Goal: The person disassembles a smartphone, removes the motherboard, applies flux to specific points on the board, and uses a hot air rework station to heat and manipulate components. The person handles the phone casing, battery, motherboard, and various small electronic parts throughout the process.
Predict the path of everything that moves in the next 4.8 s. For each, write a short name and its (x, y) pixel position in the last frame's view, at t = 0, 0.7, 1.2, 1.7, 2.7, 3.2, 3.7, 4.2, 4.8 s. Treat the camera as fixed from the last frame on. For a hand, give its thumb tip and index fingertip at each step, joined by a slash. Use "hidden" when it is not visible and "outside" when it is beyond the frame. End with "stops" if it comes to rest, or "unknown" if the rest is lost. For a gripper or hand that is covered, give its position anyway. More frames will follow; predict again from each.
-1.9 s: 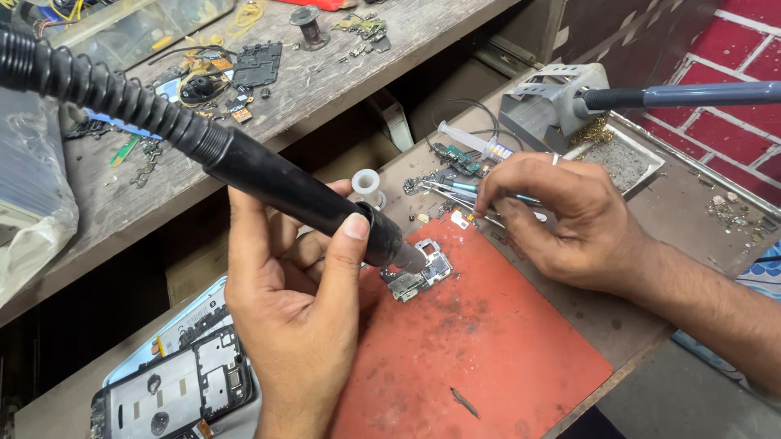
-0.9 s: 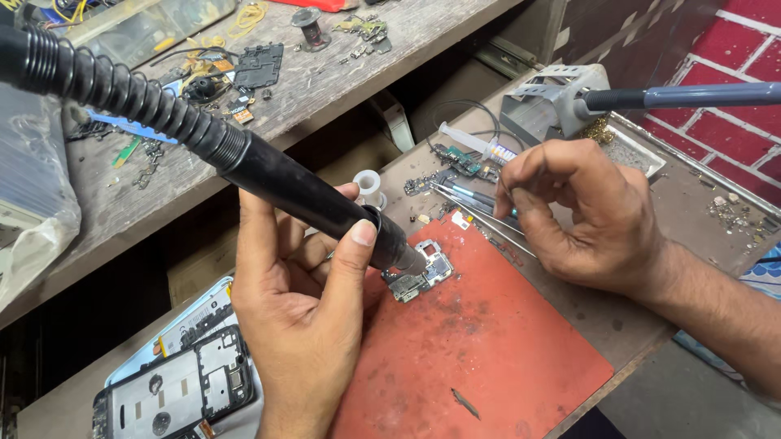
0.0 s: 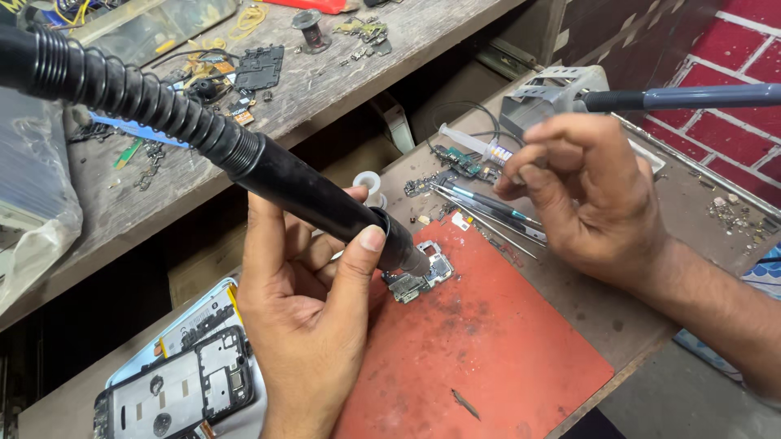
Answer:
black hot air gun with coiled spring: (311, 199) (311, 198) (317, 202) (316, 202) (323, 203) (325, 207) (328, 208) (323, 204) (314, 205)
curved-tip metal tweezers: (522, 178) (530, 166) (535, 155) (531, 159) (532, 156) (550, 166) (556, 182) (522, 192) (485, 202)
right hand: (531, 172)/(543, 139) (519, 176)/(503, 170) (532, 164)/(531, 137) (528, 167)/(519, 159) (520, 184)/(516, 156) (531, 184)/(533, 161) (548, 187)/(561, 178) (533, 171)/(501, 108) (486, 219)/(478, 190)

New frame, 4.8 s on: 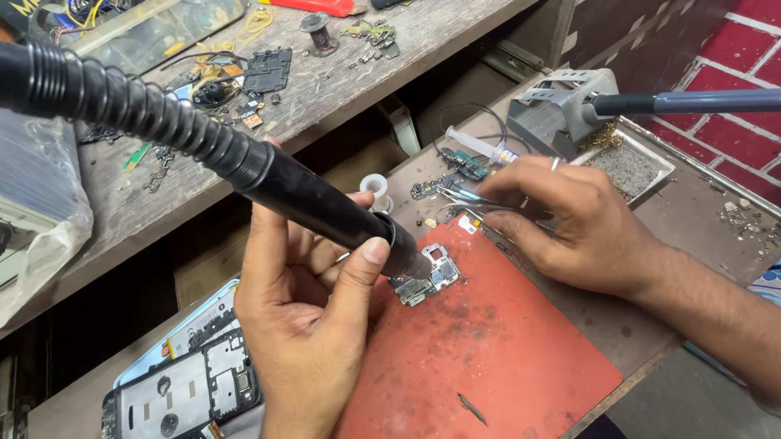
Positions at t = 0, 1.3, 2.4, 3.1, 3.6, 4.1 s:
curved-tip metal tweezers: (491, 205) (477, 218) (469, 226) (463, 242) (466, 238) (469, 231)
right hand: (492, 221)/(484, 193) (516, 218)/(485, 204) (512, 222)/(484, 225) (507, 240)/(476, 240) (492, 241)/(485, 231) (496, 235)/(489, 225)

